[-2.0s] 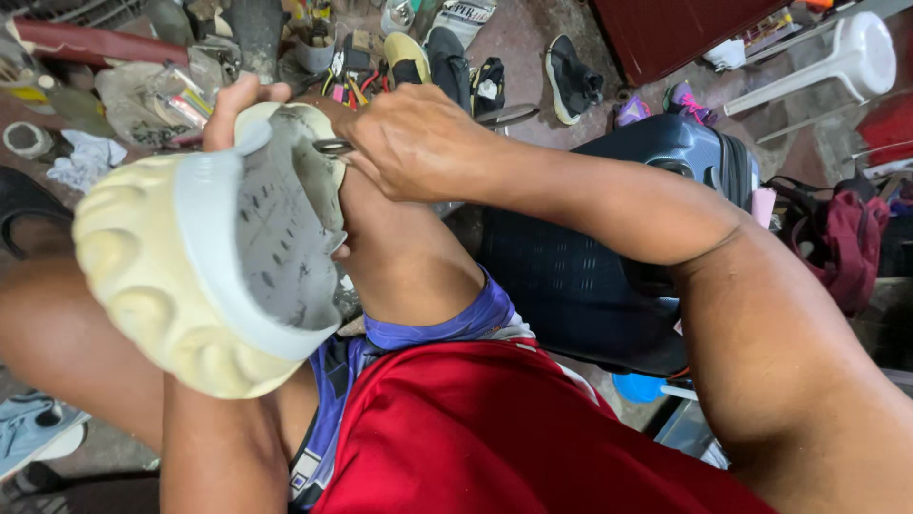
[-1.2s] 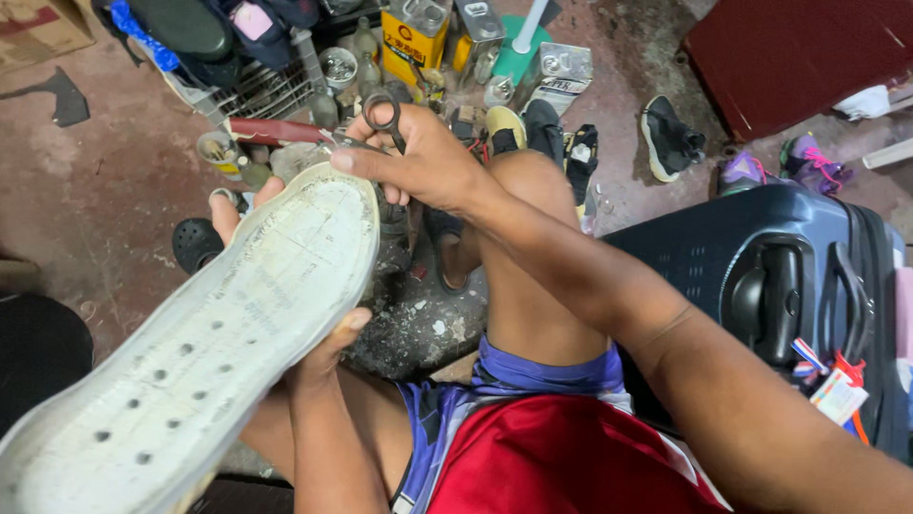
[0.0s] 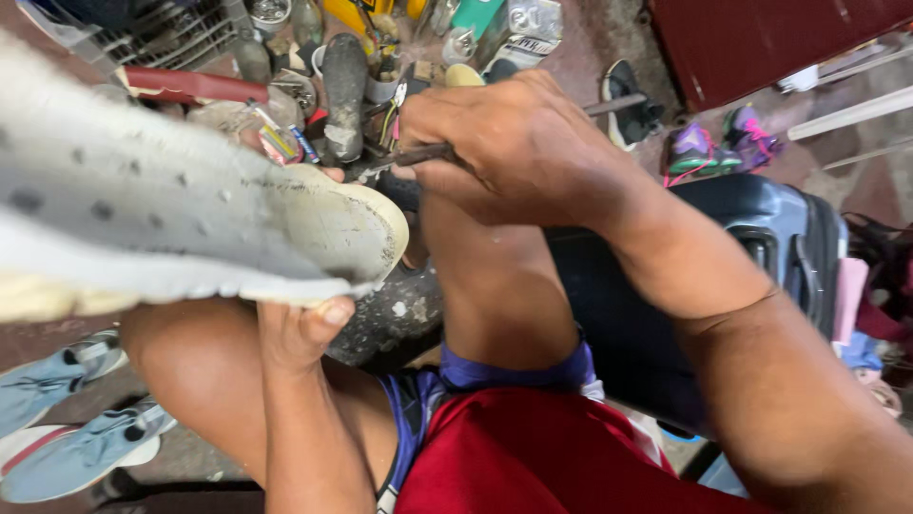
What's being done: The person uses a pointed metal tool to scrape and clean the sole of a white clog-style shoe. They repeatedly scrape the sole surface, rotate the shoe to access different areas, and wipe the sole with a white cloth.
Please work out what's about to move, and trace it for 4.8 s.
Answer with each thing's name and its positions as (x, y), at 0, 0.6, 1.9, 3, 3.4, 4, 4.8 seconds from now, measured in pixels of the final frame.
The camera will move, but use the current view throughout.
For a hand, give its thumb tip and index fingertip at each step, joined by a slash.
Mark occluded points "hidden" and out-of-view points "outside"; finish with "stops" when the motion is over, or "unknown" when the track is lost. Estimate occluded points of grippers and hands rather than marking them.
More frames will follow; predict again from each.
white and cream shoe sole: (171, 214) (254, 155) (328, 181) (348, 179) (340, 184) (342, 182) (305, 179)
dark metal scissors: (449, 148) (486, 186) (492, 191) (506, 197) (505, 196) (505, 205) (504, 188)
left hand: (361, 300)/(328, 234) (338, 285)/(349, 180) (358, 265)/(366, 180) (384, 280)/(369, 174) (378, 278)/(366, 174) (382, 281)/(368, 180) (400, 301)/(368, 191)
right hand: (427, 180)/(435, 151) (436, 224)/(406, 199) (426, 225)/(397, 205) (439, 234)/(435, 211) (434, 232)/(423, 205) (428, 236)/(420, 215) (437, 225)/(427, 207)

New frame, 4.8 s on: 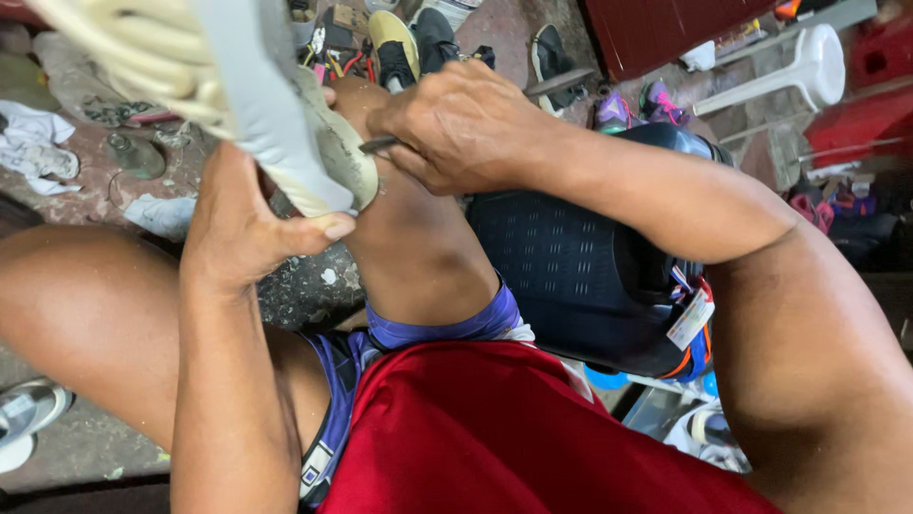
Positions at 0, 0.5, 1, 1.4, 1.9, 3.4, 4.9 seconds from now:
white and cream shoe sole: (235, 79) (248, 81) (252, 86) (253, 84) (248, 90) (36, 195) (312, 218)
dark metal scissors: (464, 113) (465, 114) (468, 123) (469, 114) (465, 101) (382, 54) (355, 17)
left hand: (354, 229)/(312, 108) (362, 231)/(323, 99) (361, 230)/(316, 98) (356, 236)/(317, 101) (365, 237)/(319, 103) (296, 214)/(95, 20) (222, 115)/(272, 44)
right hand: (392, 152)/(380, 133) (396, 152)/(394, 135) (394, 144)/(401, 126) (394, 145)/(401, 127) (393, 142)/(401, 120) (336, 21)/(319, 23) (298, 42)/(288, 27)

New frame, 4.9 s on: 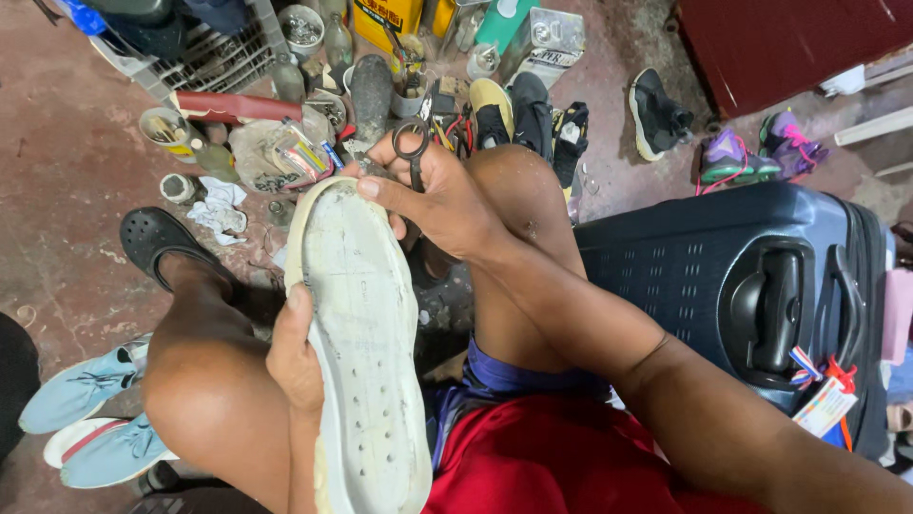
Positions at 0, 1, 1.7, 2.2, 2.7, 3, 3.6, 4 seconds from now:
white and cream shoe sole: (362, 350) (360, 340) (356, 338) (359, 331) (354, 340) (347, 340) (338, 320) (356, 304)
dark metal scissors: (414, 157) (451, 195) (448, 223) (458, 222) (459, 238) (454, 244) (473, 227) (468, 238)
left hand: (293, 291)/(343, 198) (296, 243)/(353, 226) (294, 249)/(328, 201) (303, 248)/(341, 198) (294, 256)/(318, 191) (291, 263)/(310, 190) (282, 288)/(301, 191) (317, 289)/(317, 189)
right hand: (366, 185)/(361, 170) (388, 212)/(387, 191) (390, 250)/(383, 227) (392, 236)/(388, 215) (396, 250)/(386, 231) (394, 260)/(373, 241) (409, 242)/(402, 224) (404, 257)/(394, 239)

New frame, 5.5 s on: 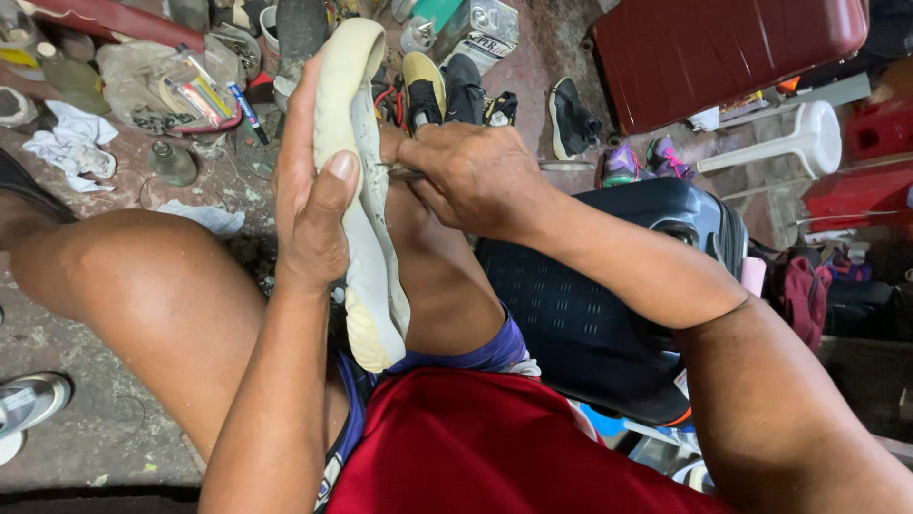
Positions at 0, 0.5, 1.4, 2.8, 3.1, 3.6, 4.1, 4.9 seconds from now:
white and cream shoe sole: (362, 197) (355, 191) (363, 183) (162, 241) (215, 193) (233, 216) (192, 208) (259, 167)
dark metal scissors: (478, 170) (473, 180) (472, 179) (349, 177) (362, 184) (441, 111) (534, 65) hidden
left hand: (342, 170)/(318, 67) (338, 169)/(309, 61) (346, 169)/(313, 58) (55, 198)/(11, 95) (260, 212)/(175, 124) (211, 208)/(120, 136) (65, 169)/(86, 122) (215, 120)/(218, 130)
right hand: (406, 177)/(402, 157) (411, 195)/(408, 173) (407, 191)/(414, 176) (310, 185)/(310, 177) (333, 177)/(328, 173) (399, 108)/(405, 129) (528, 13)/(538, 36) (375, 216)/(388, 218)

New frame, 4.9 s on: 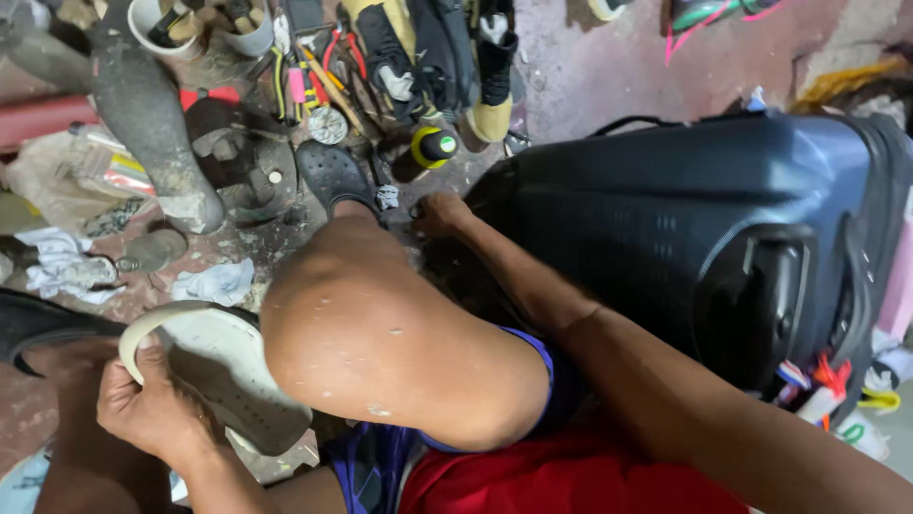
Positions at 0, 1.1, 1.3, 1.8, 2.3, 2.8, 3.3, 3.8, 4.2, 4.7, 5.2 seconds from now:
white and cream shoe sole: (221, 374) (318, 257) (335, 256) (324, 248) (309, 223) stops
small white cloth: (214, 283) (214, 283) (214, 283) (214, 283) (214, 283) (259, 250) (298, 237) (352, 192) (350, 181) (353, 168) (347, 164)
left hand: (146, 328)/(157, 336) (355, 274)/(340, 263) (367, 254)/(357, 249) (363, 243)/(337, 235) (292, 245)/(273, 249) (293, 253)/(253, 252) (304, 240)/(299, 234) (328, 215)/(330, 205) (350, 197)/(352, 189) (360, 175)/(346, 172) (352, 161)/(345, 156)
right hand: (407, 226)/(424, 215) (316, 208)/(322, 198) (322, 207)/(327, 196) (355, 194)/(358, 184) (380, 186)/(381, 176) (385, 180)/(383, 170) (364, 178)/(358, 167) (355, 193)/(349, 189) (358, 183)/(357, 182) (357, 171)/(355, 178) (360, 167)/(360, 172)

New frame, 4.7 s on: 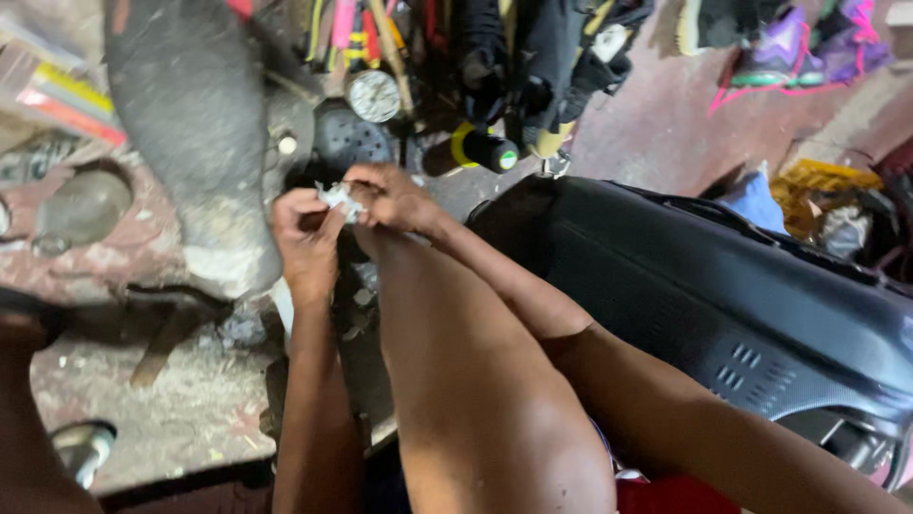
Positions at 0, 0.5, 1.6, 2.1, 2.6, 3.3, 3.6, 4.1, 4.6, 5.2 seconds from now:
small white cloth: (341, 201) (334, 196) (335, 196) (332, 187) (328, 183) (286, 202) (292, 203) (292, 194) (321, 147) (355, 146)
small clear glass bottle: (81, 210) (81, 210) (81, 210) (164, 237) (230, 246) (309, 258) (307, 270) (294, 268) (97, 225) (85, 200)
left hand: (345, 200)/(325, 192) (339, 186)/(329, 177) (165, 216)/(52, 233) (191, 222)/(136, 216) (292, 245)/(241, 226) (337, 266)/(309, 232) (327, 273)/(308, 244) (316, 265)/(285, 242) (138, 218)/(42, 215) (185, 251)/(171, 266)
right hand: (339, 187)/(333, 195) (341, 176)/(340, 183) (327, 179)/(327, 181) (331, 179)/(329, 176) (333, 171)/(323, 170) (307, 193)/(287, 187) (302, 193)/(285, 188) (292, 198)/(285, 200) (331, 135)/(318, 126) (363, 134)/(351, 124)

